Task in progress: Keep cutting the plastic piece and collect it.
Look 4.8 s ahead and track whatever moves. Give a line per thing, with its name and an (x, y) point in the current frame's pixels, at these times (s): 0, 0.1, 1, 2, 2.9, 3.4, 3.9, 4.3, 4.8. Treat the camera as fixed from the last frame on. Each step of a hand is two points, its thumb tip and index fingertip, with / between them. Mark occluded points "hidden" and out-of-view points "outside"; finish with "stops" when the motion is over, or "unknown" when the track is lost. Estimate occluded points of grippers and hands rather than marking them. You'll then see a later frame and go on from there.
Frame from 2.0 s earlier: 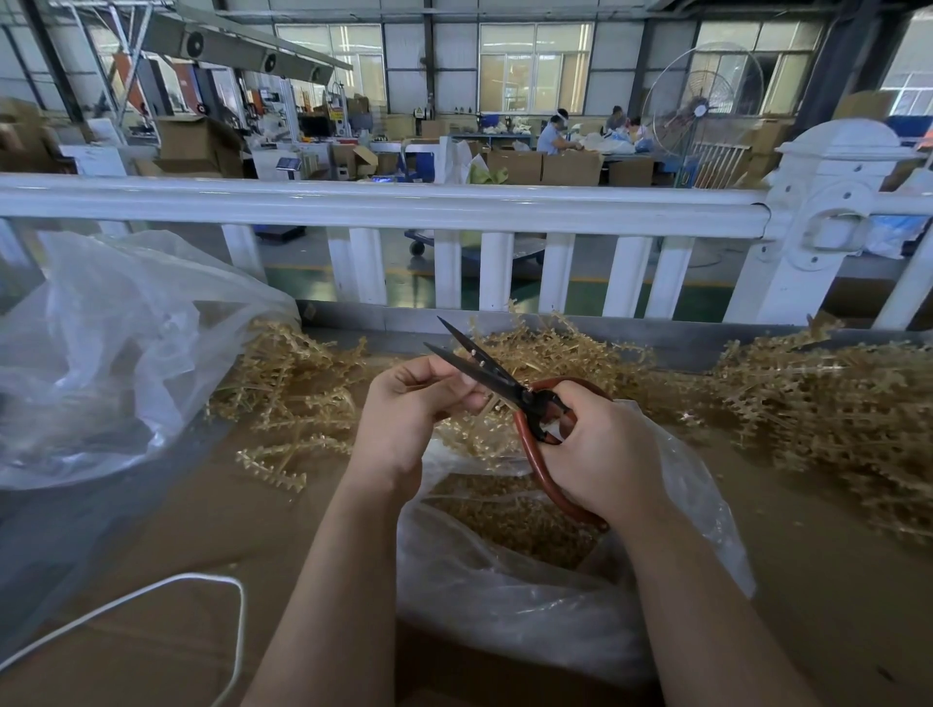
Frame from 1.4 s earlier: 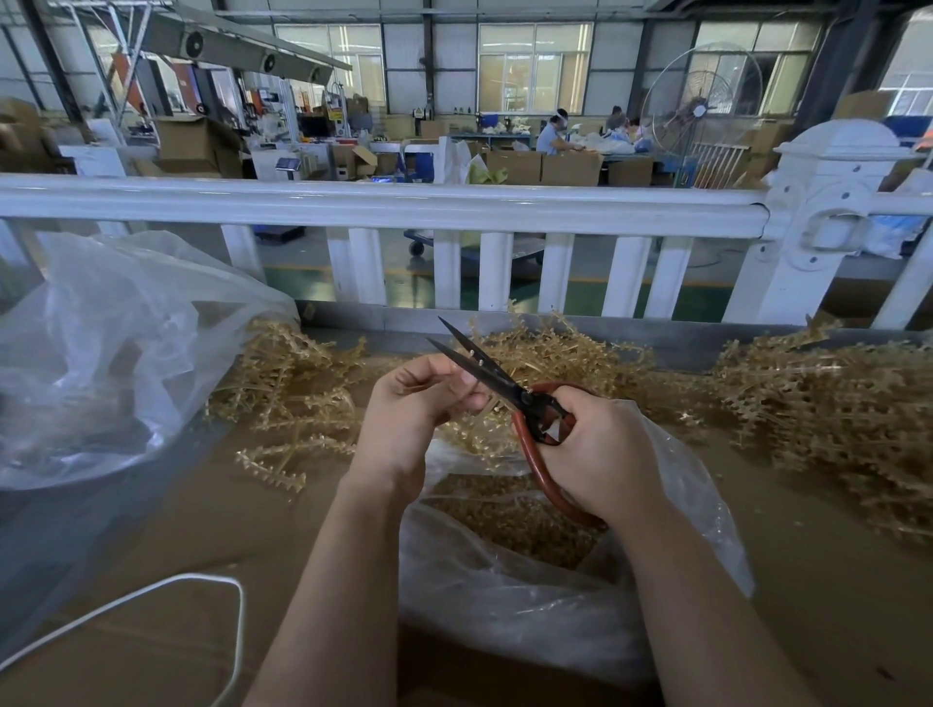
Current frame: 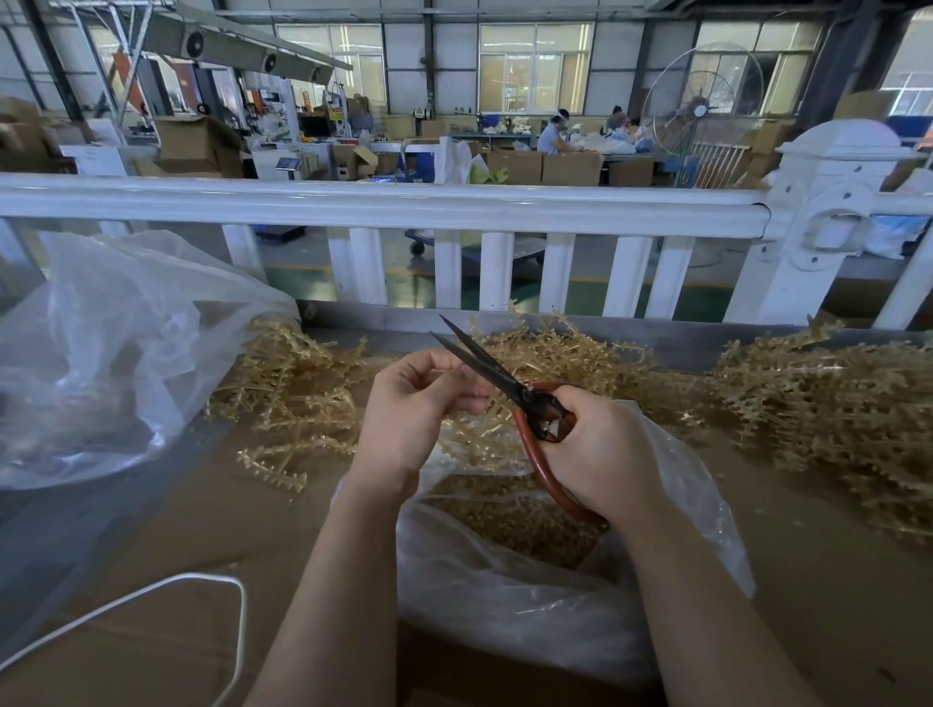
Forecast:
red-handled scissors: (529, 399) (535, 395) (547, 378) (610, 347) (583, 350) (530, 396) (524, 402) stops
gold plastic sprig: (483, 401) (487, 396) (501, 398) (530, 372) (520, 374) (449, 371) (444, 371) stops
left hand: (467, 376)/(476, 377) (458, 371)/(465, 371) (483, 368)/(488, 367) (541, 398)/(526, 403) (513, 382)/(514, 392) (466, 373)/(459, 367) stops
right hand: (518, 416)/(524, 410) (519, 412)/(531, 423) (519, 402)/(524, 416) (561, 365)/(560, 377) (542, 369)/(545, 382) (492, 429)/(521, 418) (491, 436)/(519, 409) (487, 437)/(516, 410) (484, 441)/(510, 417)

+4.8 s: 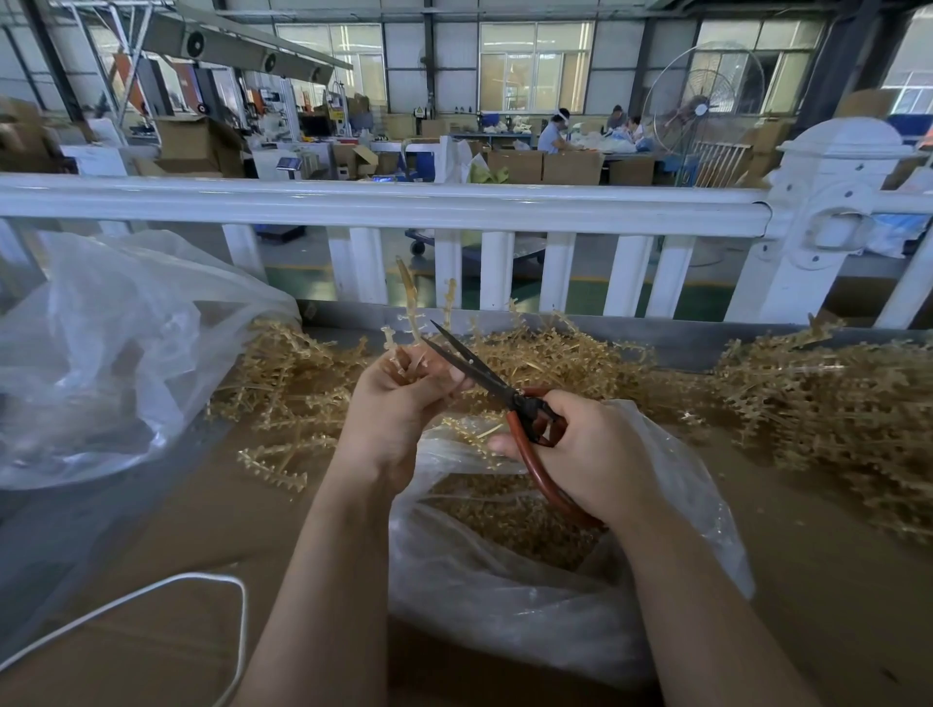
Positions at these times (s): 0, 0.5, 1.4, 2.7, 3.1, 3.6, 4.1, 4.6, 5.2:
left hand: (463, 377)/(453, 368) (460, 376)/(455, 373) (458, 389)/(454, 386) (459, 388)/(441, 389) (455, 368)/(460, 372) (455, 371)/(444, 376) (461, 370)/(448, 378) (464, 371)/(467, 372) (462, 371)/(462, 372)

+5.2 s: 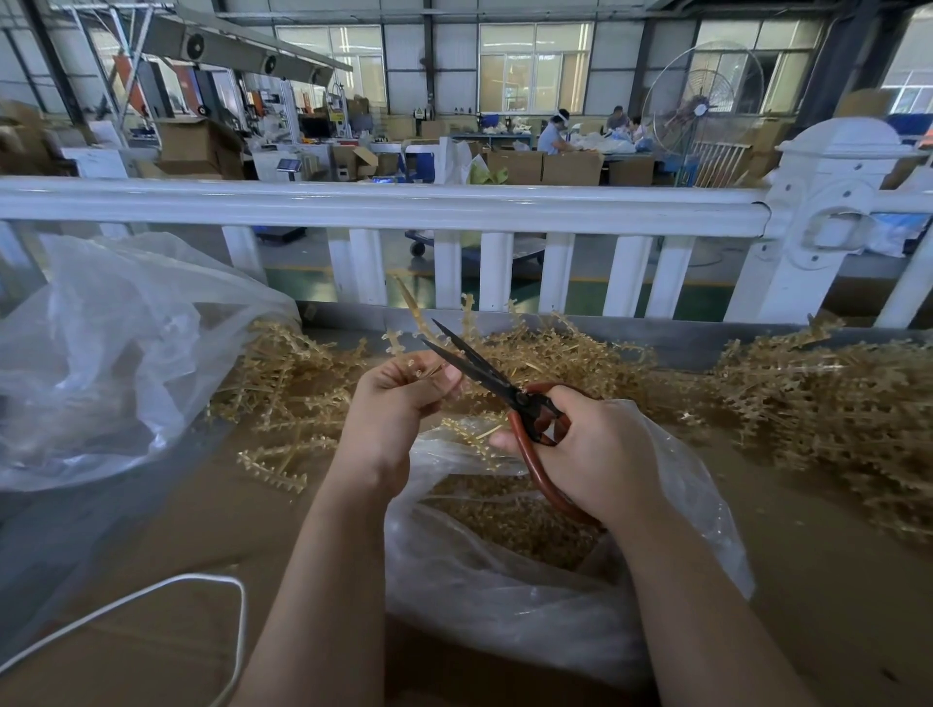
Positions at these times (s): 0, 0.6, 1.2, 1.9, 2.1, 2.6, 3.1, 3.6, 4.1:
red-handled scissors: (523, 401) (522, 403) (524, 399) (532, 383) (540, 378) (543, 373) (534, 384) (524, 396) (522, 397)
gold plastic sprig: (452, 375) (449, 376) (453, 376) (474, 380) (496, 386) (494, 389) (473, 382) stops
left hand: (461, 373)/(462, 373) (457, 377)/(460, 377) (457, 371)/(460, 370) (480, 386)/(476, 381) (511, 395)/(509, 389) (496, 382)/(490, 380) (469, 364)/(475, 388) (474, 377)/(467, 385) (471, 379)/(474, 383)
right hand: (491, 429)/(523, 415) (490, 433)/(520, 410) (490, 429)/(529, 420) (499, 403)/(518, 420) (502, 396)/(518, 414) (518, 399)/(527, 410) (497, 409)/(525, 410) (487, 427)/(525, 413) (492, 429)/(521, 411)

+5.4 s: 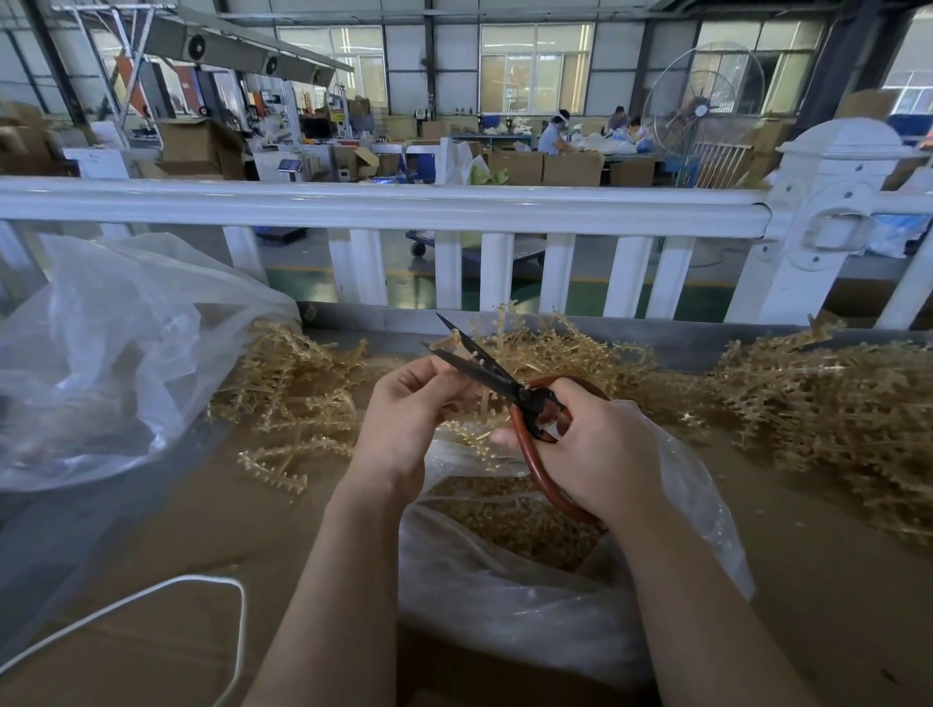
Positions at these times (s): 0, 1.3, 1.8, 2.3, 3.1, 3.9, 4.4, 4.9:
red-handled scissors: (525, 396) (525, 401) (527, 399) (525, 398) (532, 399) (544, 374) (552, 370) (558, 367)
gold plastic sprig: (478, 386) (479, 395) (481, 394) (483, 393) (451, 389) (510, 389) (509, 384) (492, 384)
left hand: (469, 373)/(478, 382) (461, 378)/(464, 380) (478, 386)/(475, 390) (480, 381)/(485, 389) (433, 367)/(429, 368) (512, 414)/(513, 407) (494, 404)/(503, 411) (465, 381)/(460, 381)
right hand: (491, 426)/(523, 404) (488, 431)/(520, 410) (489, 426)/(525, 406) (489, 426)/(521, 410) (499, 425)/(533, 429) (511, 399)/(521, 401) (522, 401)/(528, 405) (520, 380)/(526, 402)

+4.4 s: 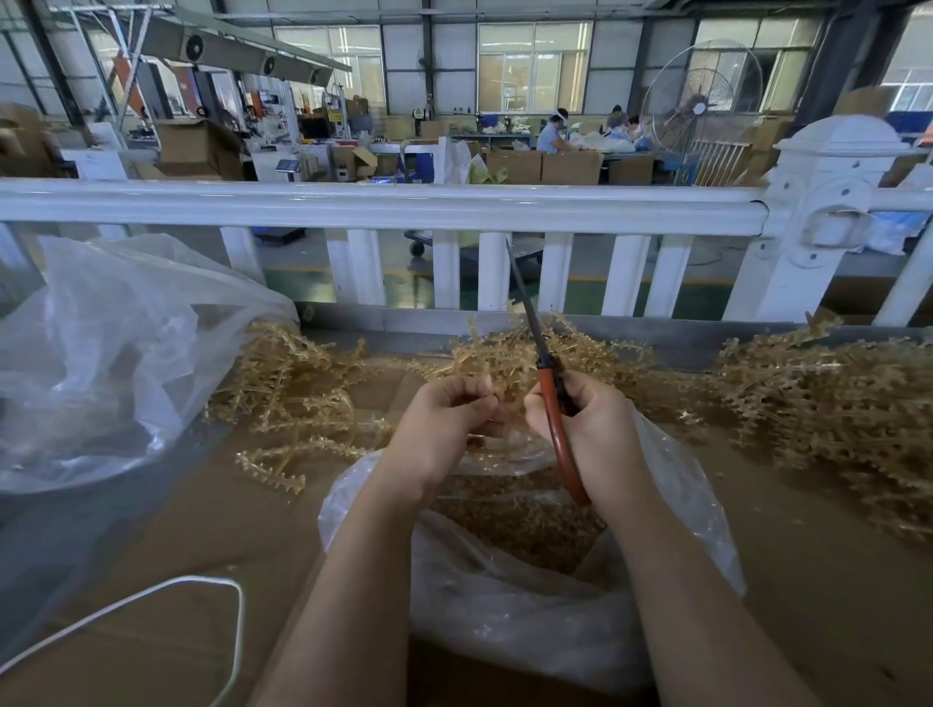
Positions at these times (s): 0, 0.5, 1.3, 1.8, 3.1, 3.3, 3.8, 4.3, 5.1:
red-handled scissors: (548, 369) (555, 366) (611, 348) (572, 355) (529, 388) (521, 398) stops
gold plastic sprig: (506, 383) (489, 383) (528, 376) (514, 383) (454, 378) stops
left hand: (491, 403)/(499, 410) (462, 380)/(457, 380) (526, 379)/(521, 408) (502, 358)/(519, 385) (460, 365)/(460, 362) (459, 361)/(462, 359) (456, 367)/(463, 353) (459, 359)/(464, 354) (453, 366)/(462, 363)
right hand: (519, 400)/(525, 404) (516, 379)/(523, 401) (560, 363)/(554, 375) (530, 385)/(528, 379) (485, 423)/(526, 415) (479, 435)/(516, 411) (482, 432)/(517, 407) (489, 424)/(522, 401) (486, 428)/(520, 409)

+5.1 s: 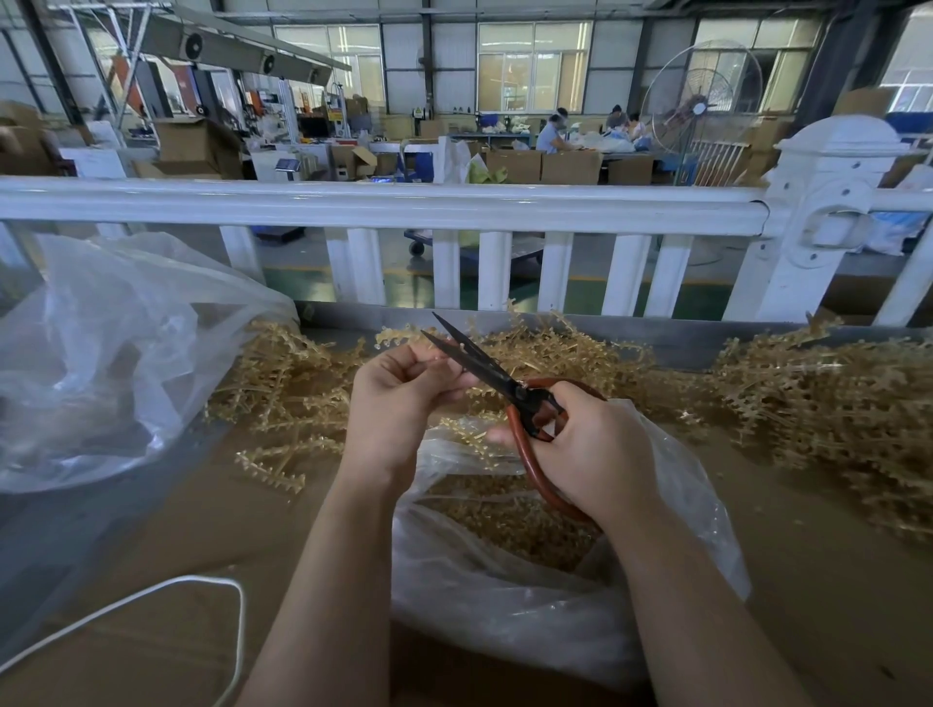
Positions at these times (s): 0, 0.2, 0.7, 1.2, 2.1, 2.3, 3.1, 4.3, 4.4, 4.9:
red-handled scissors: (522, 395) (524, 396) (523, 396) (521, 397) (522, 400) (522, 400) (542, 372) (526, 390) stops
gold plastic sprig: (452, 379) (458, 381) (460, 382) (459, 383) (462, 388) (462, 388) (498, 395) (472, 382) stops
left hand: (454, 366)/(463, 363) (456, 373)/(464, 373) (462, 373)/(470, 368) (461, 375)/(460, 374) (462, 386)/(470, 383) (465, 386)/(471, 382) (514, 403)/(512, 400) (466, 365)/(474, 377) (467, 366)/(475, 379) (473, 357)/(482, 369)
right hand: (487, 428)/(521, 408) (488, 423)/(531, 407) (488, 425)/(526, 408) (487, 425)/(522, 403) (485, 430)/(519, 407) (485, 431)/(523, 417) (501, 395)/(513, 401) (487, 426)/(530, 407) (489, 426)/(532, 407) (494, 418)/(533, 407)

